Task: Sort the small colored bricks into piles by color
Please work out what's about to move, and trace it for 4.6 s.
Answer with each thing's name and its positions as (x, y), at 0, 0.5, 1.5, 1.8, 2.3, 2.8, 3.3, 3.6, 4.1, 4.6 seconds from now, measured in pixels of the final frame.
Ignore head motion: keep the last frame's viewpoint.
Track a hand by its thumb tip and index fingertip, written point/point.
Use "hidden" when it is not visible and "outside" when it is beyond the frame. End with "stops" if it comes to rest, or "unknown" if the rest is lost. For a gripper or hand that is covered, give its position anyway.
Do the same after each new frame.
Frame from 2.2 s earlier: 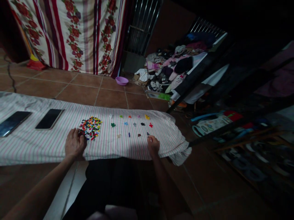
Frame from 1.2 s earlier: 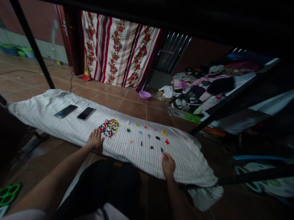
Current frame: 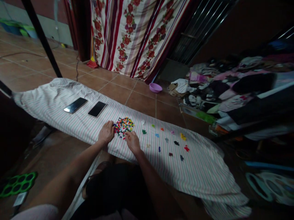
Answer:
small black brick: hidden hidden hidden (121, 130) (127, 133) (155, 139) (178, 143) (178, 143) (178, 142) hidden
right hand: (126, 135)/(124, 133) (123, 133)/(121, 132) (122, 132)/(121, 133) (121, 131)/(120, 131) (128, 134)/(127, 133) (156, 139)/(154, 138) (180, 144)/(177, 142) (180, 144)/(176, 142) (180, 143)/(175, 140) (162, 137)/(159, 135)

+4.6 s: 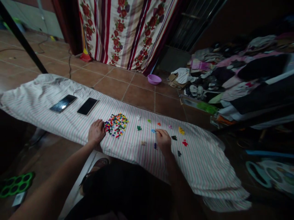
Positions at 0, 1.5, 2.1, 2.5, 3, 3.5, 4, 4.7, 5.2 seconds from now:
small black brick: hidden hidden (113, 130) (120, 131) (141, 133) (154, 138) (176, 139) (177, 138) hidden
right hand: (158, 133)/(154, 131) (111, 132)/(109, 131) (114, 133)/(111, 130) (121, 132)/(118, 130) (142, 136)/(140, 133) (156, 140)/(154, 136) (179, 141)/(176, 138) (179, 140)/(176, 137) (162, 134)/(158, 131)

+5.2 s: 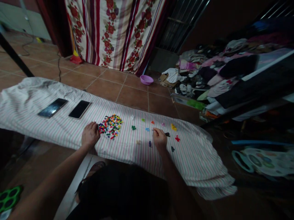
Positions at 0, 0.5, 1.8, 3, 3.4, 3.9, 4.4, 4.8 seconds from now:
small black brick: hidden hidden (104, 130) (130, 133) (143, 135) (157, 135) (171, 136) (170, 136)
right hand: (155, 132)/(152, 129) (116, 135)/(114, 134) (105, 132)/(103, 132) (131, 135)/(129, 134) (145, 138)/(141, 135) (159, 138)/(156, 135) (174, 139)/(170, 136) (172, 138)/(168, 134)

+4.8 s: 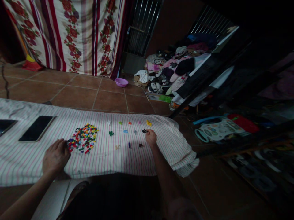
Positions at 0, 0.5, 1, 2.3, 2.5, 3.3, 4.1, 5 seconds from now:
left hand: (66, 146)/(67, 142) (66, 147)/(67, 142) (67, 147)/(68, 141) (66, 146)/(67, 141) (66, 146)/(68, 141) (67, 147)/(71, 140) (68, 147)/(73, 139) (66, 147)/(70, 141)
right hand: (148, 133)/(145, 130) (143, 132)/(143, 129) (142, 132)/(141, 129) (135, 131)/(133, 130) (124, 132)/(122, 131) (81, 141)/(78, 141) (74, 140)/(72, 140) (78, 140)/(78, 140)

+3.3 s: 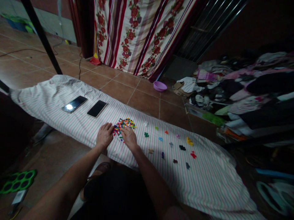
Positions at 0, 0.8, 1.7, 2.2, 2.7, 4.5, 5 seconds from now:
small dark brick: hidden hidden (120, 129) (133, 132) (150, 138) (186, 151) (187, 151)
right hand: (122, 131)/(119, 130) (117, 128)/(115, 127) (120, 130)/(120, 129) (133, 134)/(132, 132) (151, 141)/(148, 137) (185, 154)/(182, 151) (184, 153)/(181, 151)

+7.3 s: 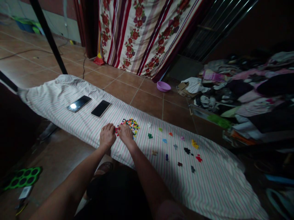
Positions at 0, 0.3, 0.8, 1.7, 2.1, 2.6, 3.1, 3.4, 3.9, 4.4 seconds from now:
small dark purple brick: hidden hidden (122, 132) (168, 153) (167, 157) (166, 156) stops
left hand: (114, 130)/(115, 128) (113, 131)/(115, 128) (113, 131)/(115, 128) (114, 132)/(115, 128) (114, 132)/(115, 128) (114, 132)/(115, 128) (114, 132)/(115, 128) (114, 132)/(115, 128) (112, 130)/(115, 128) (101, 115)/(102, 116)
right hand: (118, 130)/(118, 129) (118, 129)/(118, 130) (122, 133)/(121, 132) (170, 157)/(166, 153) (171, 161)/(166, 156) (166, 161)/(165, 154) (166, 159)/(164, 154) (166, 159)/(165, 154) (168, 156)/(169, 152) (160, 163)/(159, 158)

